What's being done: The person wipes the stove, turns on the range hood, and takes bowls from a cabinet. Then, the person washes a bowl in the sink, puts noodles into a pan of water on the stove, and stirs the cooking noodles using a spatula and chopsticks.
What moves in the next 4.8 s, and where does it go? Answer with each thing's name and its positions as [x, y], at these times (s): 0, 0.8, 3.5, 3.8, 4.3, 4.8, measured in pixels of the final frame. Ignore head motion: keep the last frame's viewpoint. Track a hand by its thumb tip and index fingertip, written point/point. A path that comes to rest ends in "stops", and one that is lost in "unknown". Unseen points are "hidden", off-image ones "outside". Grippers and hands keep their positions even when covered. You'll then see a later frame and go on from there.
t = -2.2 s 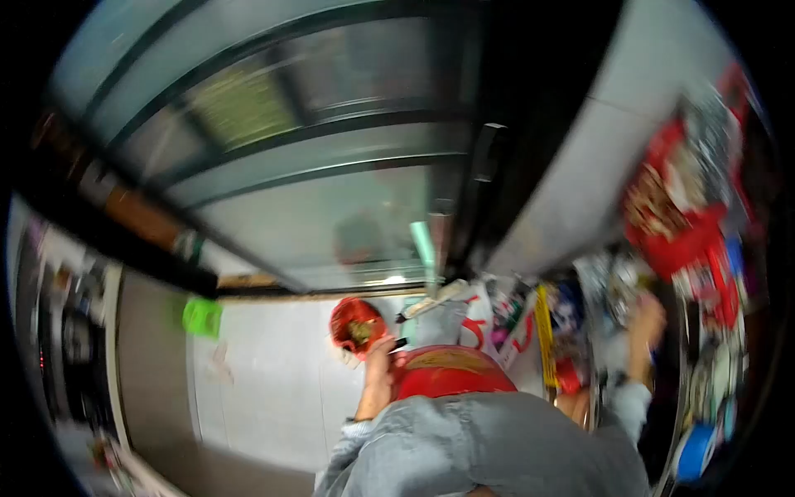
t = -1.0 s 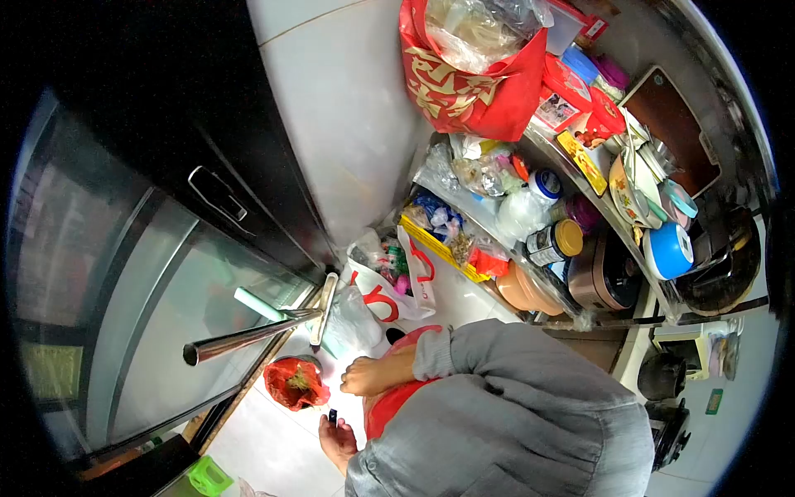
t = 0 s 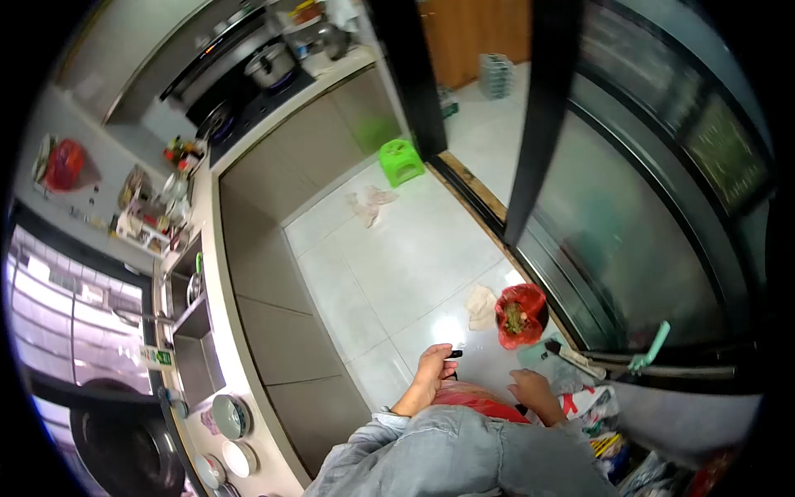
small black remote-like device: [455, 354] [298, 270] hidden [145, 168] [168, 184] [190, 200]
pair of dark chopsticks: hidden hidden hidden [149, 163] [173, 223] [180, 206]
left hand: [448, 351]/[451, 347] [290, 271]/[293, 269] [144, 141]/[138, 140] [147, 165]/[144, 168] [180, 221]/[185, 227] [183, 203]/[187, 202]
right hand: [512, 386]/[514, 375] [394, 237]/[394, 228] [216, 120]/[212, 115] [220, 113]/[218, 111] [213, 116]/[216, 119] [202, 170]/[194, 171]

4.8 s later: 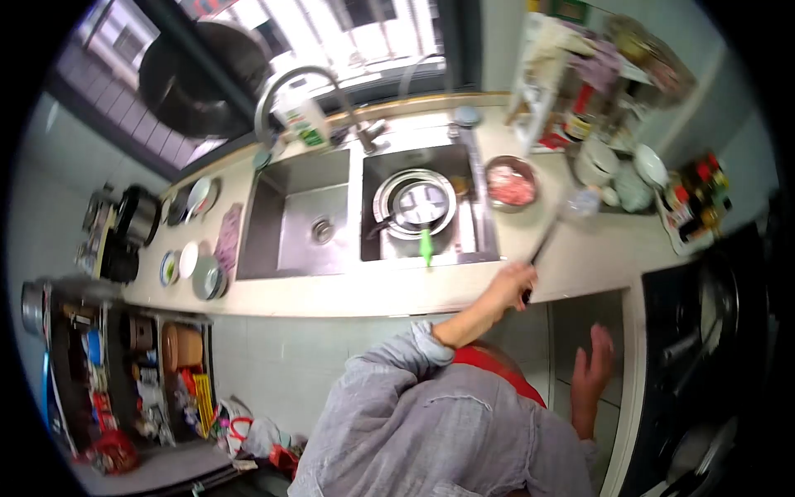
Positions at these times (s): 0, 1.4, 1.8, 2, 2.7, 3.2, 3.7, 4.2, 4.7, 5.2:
small black remote-like device: [527, 296] [225, 293] [224, 295] [255, 259] [525, 308] [590, 282] [637, 326] [609, 333] [575, 340] [534, 346]
long metal spatula: [702, 348] [702, 348] [702, 348] [702, 348] [702, 348] [702, 348] [702, 348] [711, 343] [715, 321] [507, 255]
pair of dark chopsticks: [543, 244] [352, 325] [346, 368] [375, 389] [586, 483] [707, 442] [718, 361] [721, 349] [722, 320] [719, 320]
pale green bowl with blue pattern: [209, 278] [209, 278] [222, 267] [236, 239] [554, 287] [609, 261] [620, 254] stops
left hand: [532, 269]/[532, 280] [209, 291]/[222, 292] [226, 281]/[232, 278] [242, 261]/[250, 258] [531, 303]/[534, 306] [595, 272]/[594, 276] [639, 314]/[635, 316] [698, 387]/[698, 368] [679, 368]/[690, 343] [531, 346]/[515, 319]
right hand: [581, 350]/[594, 330] [342, 331]/[343, 319] [330, 351]/[339, 342] [357, 369]/[367, 365] [590, 483]/[588, 482] [720, 427]/[722, 427] [728, 364]/[727, 365] [729, 345]/[725, 347] [735, 319]/[731, 323] [733, 324]/[729, 330]

